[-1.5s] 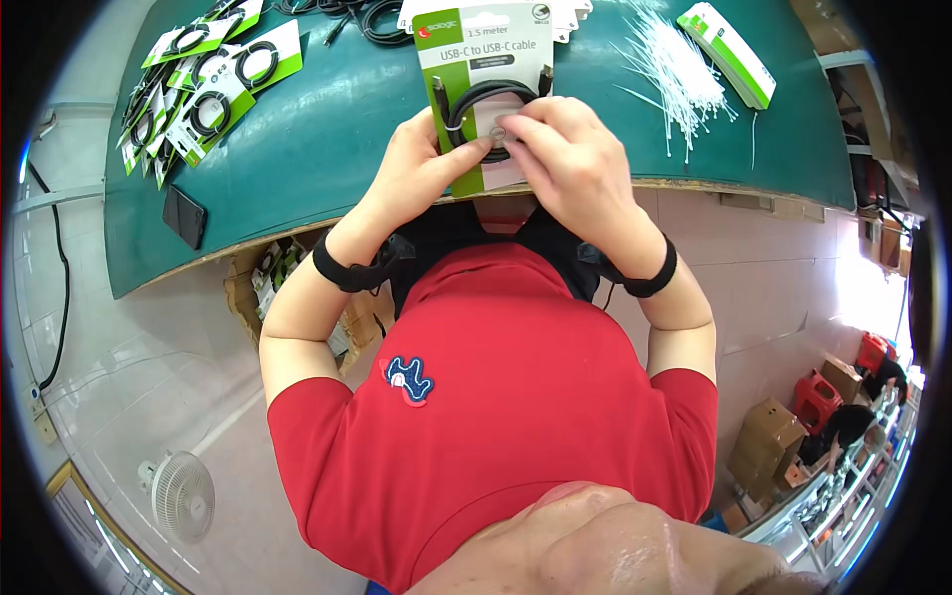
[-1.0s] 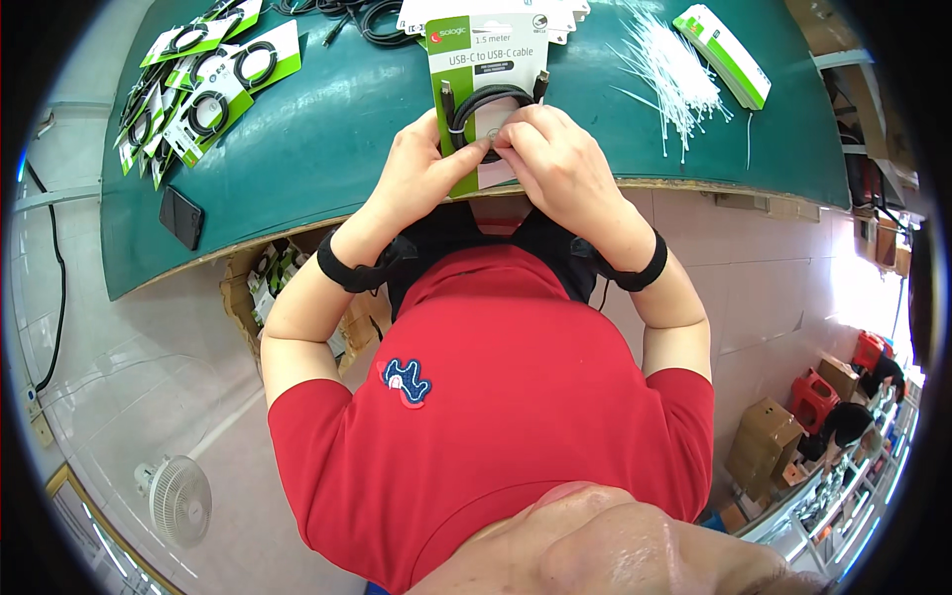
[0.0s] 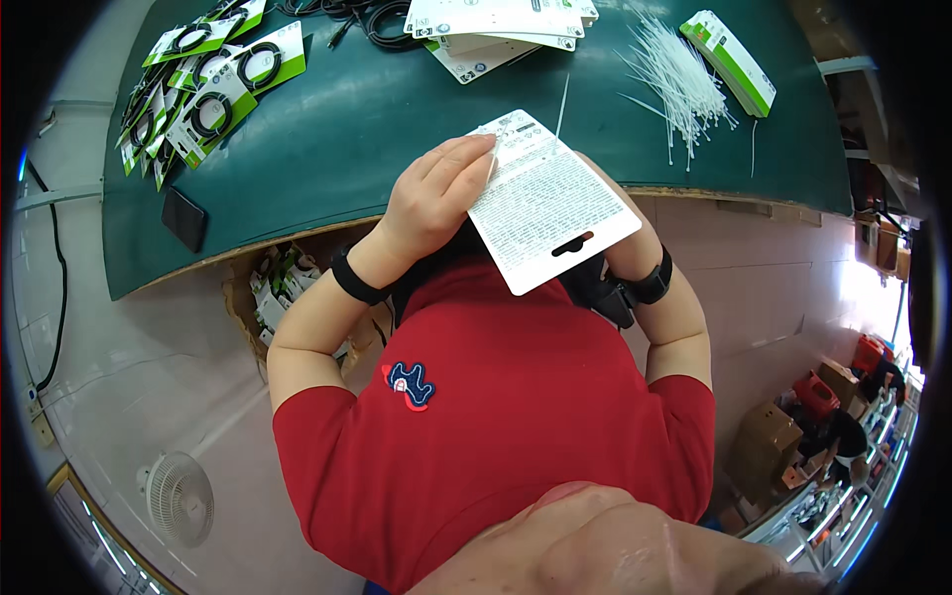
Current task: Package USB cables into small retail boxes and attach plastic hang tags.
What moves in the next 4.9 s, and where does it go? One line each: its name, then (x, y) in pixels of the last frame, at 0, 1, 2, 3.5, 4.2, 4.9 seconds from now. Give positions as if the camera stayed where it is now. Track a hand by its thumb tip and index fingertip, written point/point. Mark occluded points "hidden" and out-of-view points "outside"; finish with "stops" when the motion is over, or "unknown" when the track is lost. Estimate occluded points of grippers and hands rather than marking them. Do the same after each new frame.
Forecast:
green and white retail card with coiled cable: (547, 201) (469, 109) (467, 114) (485, 126) (472, 132) (266, 59)
white zip tie: (562, 107) (514, 147) (510, 140) (497, 154) (495, 178) hidden
left hand: (481, 176)/(487, 157) (486, 139)/(482, 123) (483, 135)/(488, 126) (468, 143)/(491, 131) (467, 171)/(485, 145) (197, 72)/(208, 70)
right hand: (539, 173)/(512, 158) (529, 164)/(525, 159) (519, 151)/(521, 143) (529, 173)/(529, 153) (521, 183)/(526, 168) (539, 151)/(544, 150)

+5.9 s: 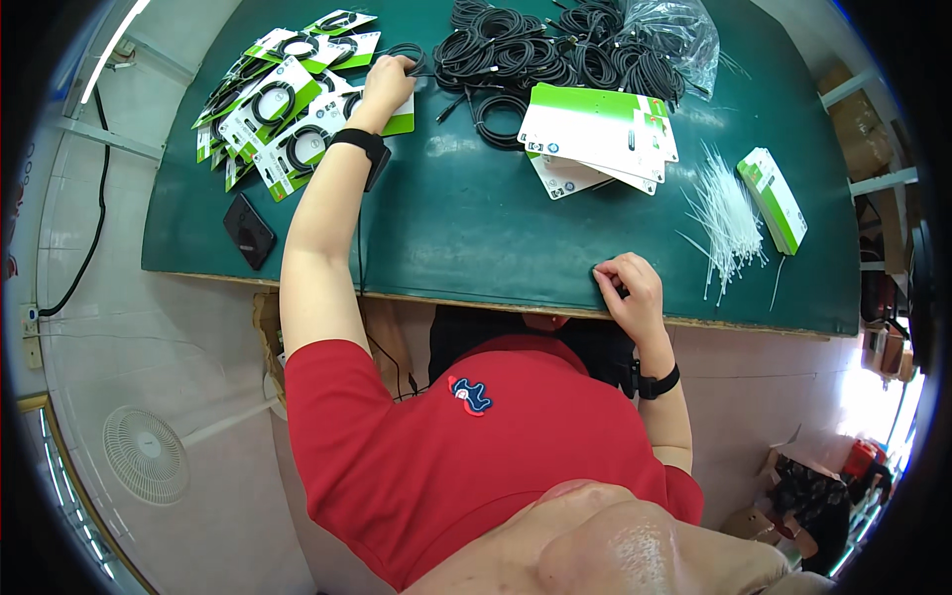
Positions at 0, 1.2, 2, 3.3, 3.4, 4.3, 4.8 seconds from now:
coiled black USB cable: (403, 59) (554, 264) (595, 247) (601, 251) (606, 251) (606, 270) (592, 273)
left hand: (411, 79)/(409, 64) (532, 307)/(536, 293) (580, 237)/(581, 205) (586, 222)/(608, 205) (588, 221)/(609, 205) (599, 226)/(622, 222) (595, 219)/(610, 233)

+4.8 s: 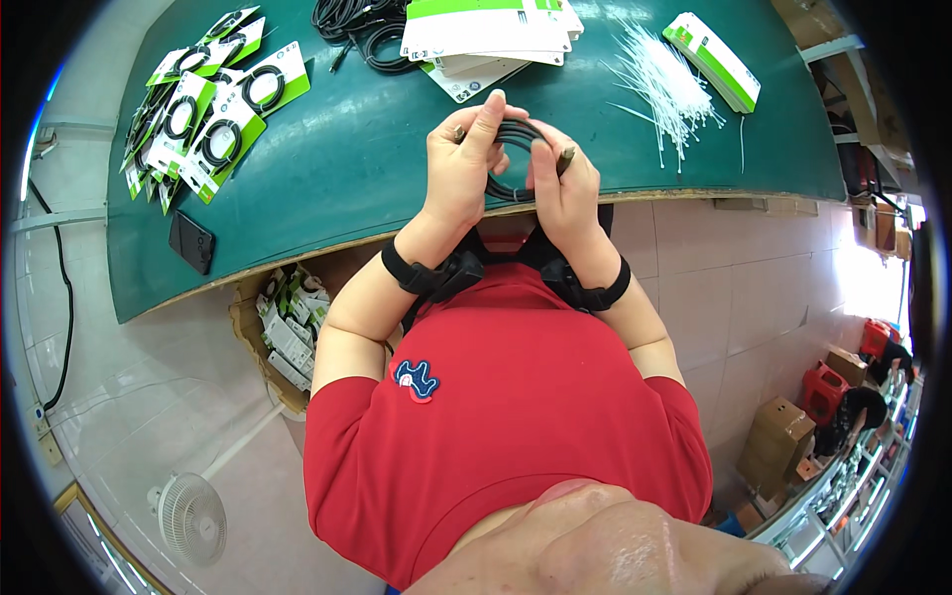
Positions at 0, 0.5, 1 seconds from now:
coiled black USB cable: (515, 159) (527, 194) (554, 193)
left hand: (497, 101)/(524, 114) (523, 145)/(534, 162) (542, 137)/(553, 140)
right hand: (535, 147)/(529, 122) (509, 192)/(498, 155) (512, 178)/(508, 176)

